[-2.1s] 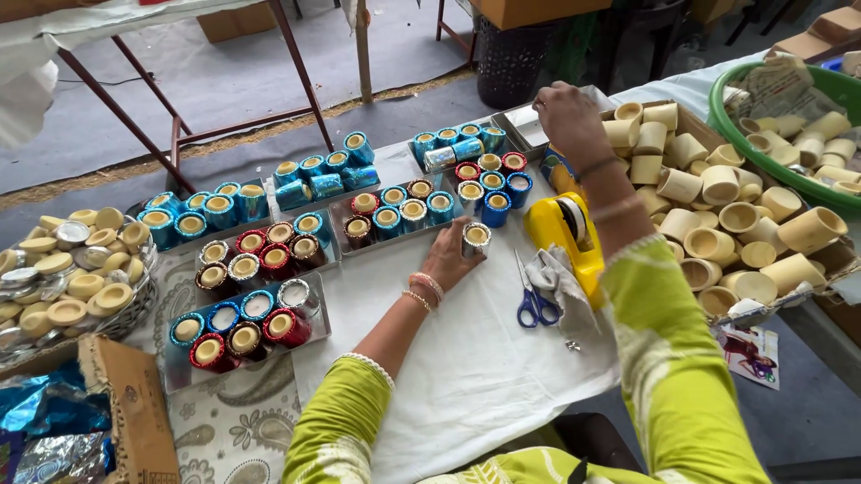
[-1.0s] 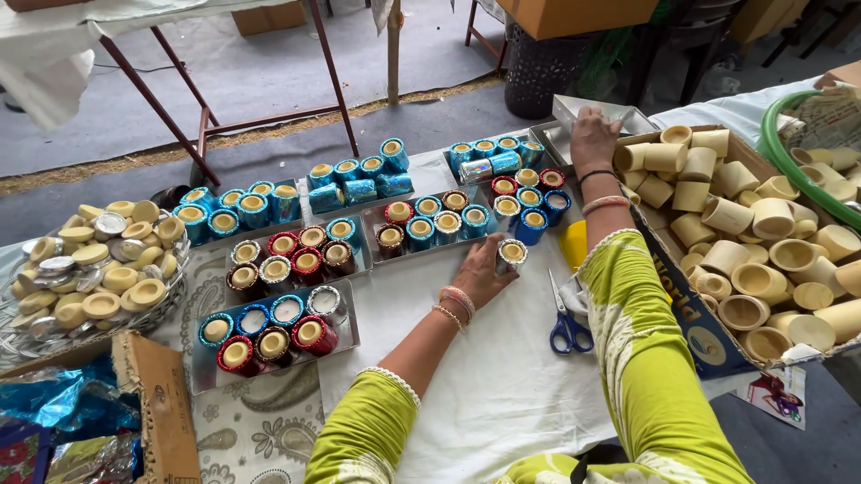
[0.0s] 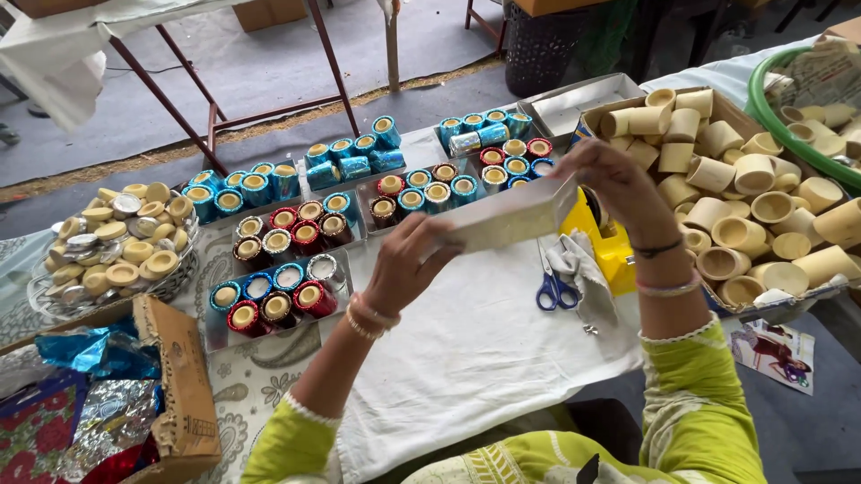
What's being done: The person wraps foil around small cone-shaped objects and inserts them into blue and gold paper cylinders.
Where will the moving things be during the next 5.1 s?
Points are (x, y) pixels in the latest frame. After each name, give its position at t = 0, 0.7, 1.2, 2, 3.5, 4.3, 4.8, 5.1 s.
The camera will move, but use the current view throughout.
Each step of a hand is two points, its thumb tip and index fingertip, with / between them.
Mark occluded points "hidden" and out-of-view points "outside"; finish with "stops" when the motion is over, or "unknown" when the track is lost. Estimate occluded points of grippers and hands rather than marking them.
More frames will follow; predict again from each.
shallow silver box tray: (500, 221) (417, 285) (420, 278) stops
silver foil-wrapped cylinder: (499, 220) (495, 224) (462, 222) (382, 283) (382, 277) (388, 276) stops
dark blue foil cylinder with tan center: (519, 186) (519, 186) (519, 186) (519, 186) (433, 262) (413, 266) stops
left hand: (464, 253)/(456, 226) (413, 316)/(419, 313) (446, 316)/(435, 309) (392, 294)/(380, 259) (375, 285)/(365, 249) (401, 292)/(386, 251) (420, 316)/(394, 249) (419, 315)/(390, 248)
right hand: (575, 171)/(564, 172) (489, 243)/(492, 204) (462, 236)/(456, 201) (420, 261)/(399, 231) (436, 275)/(425, 236) (425, 272)/(414, 237) (521, 190)/(511, 157) (514, 187)/(512, 155)

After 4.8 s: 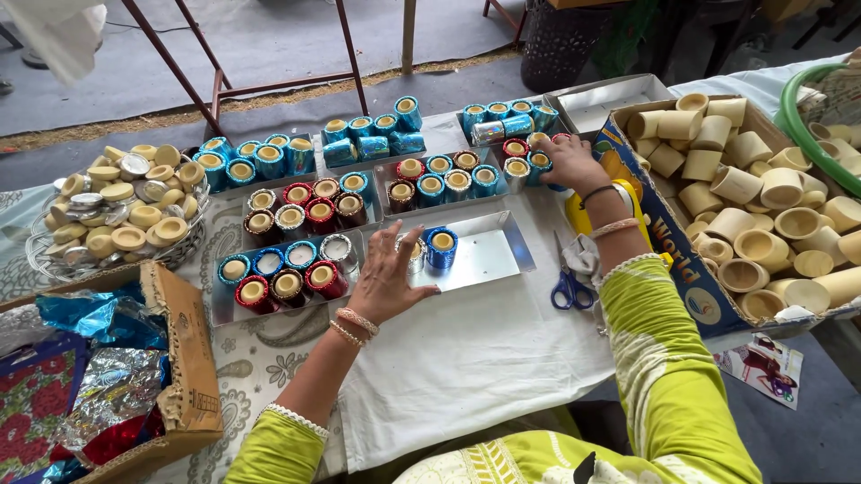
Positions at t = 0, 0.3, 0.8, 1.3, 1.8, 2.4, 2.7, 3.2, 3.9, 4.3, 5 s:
turquoise foil-wrapped cylinder: (538, 165) (542, 163) (481, 226) (470, 238) stops
red foil-wrapped cylinder: (561, 141) (561, 141) (561, 141) (561, 141) (559, 143) (576, 113) (511, 208) (502, 228) stops
dark blue foil cylinder with white center: (564, 170) (564, 170) (564, 170) (564, 170) (564, 170) (564, 170) (564, 170) (564, 170) (565, 161) (453, 240) (420, 270)
left hand: (439, 297)/(419, 227) (439, 297)/(416, 226) (435, 289)/(414, 227) (436, 288)/(416, 225) (425, 305)/(420, 230) (427, 303)/(416, 226) (426, 304)/(414, 224) (430, 300)/(417, 224) (424, 296)/(400, 217) (414, 291)/(402, 219) (412, 296)/(404, 221)
right hand: (542, 180)/(536, 146) (536, 176)/(537, 144) (481, 245)/(474, 213) (472, 260)/(458, 218) (558, 144)/(566, 123) (564, 125)/(588, 97) (514, 217)/(511, 192) (501, 239)/(495, 211) (559, 173)/(570, 143) (467, 257)/(449, 217) (428, 287)/(404, 258)

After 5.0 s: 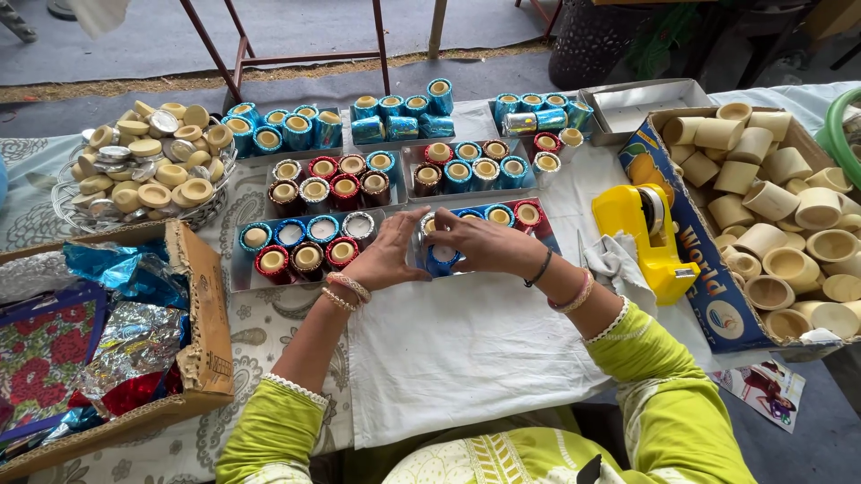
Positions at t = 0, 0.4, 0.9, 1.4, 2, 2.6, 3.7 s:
silver foil-wrapped cylinder: (432, 230) (432, 230) (441, 229) (444, 228) (445, 227) (449, 226) (443, 232)
dark blue foil cylinder with white center: (443, 257) (442, 254) (448, 255) (462, 255) stops
left hand: (430, 282)/(429, 207) (438, 275)/(432, 222) (457, 272)/(447, 231) (468, 274)/(458, 232) (477, 273)/(467, 239) (472, 268)/(467, 227) (452, 251)/(448, 228)
right hand: (448, 274)/(426, 243) (472, 245)/(450, 216) (452, 243)/(425, 225) (455, 240)/(425, 218) (461, 217)/(443, 203) (439, 225)/(430, 219) (534, 148)/(552, 129)

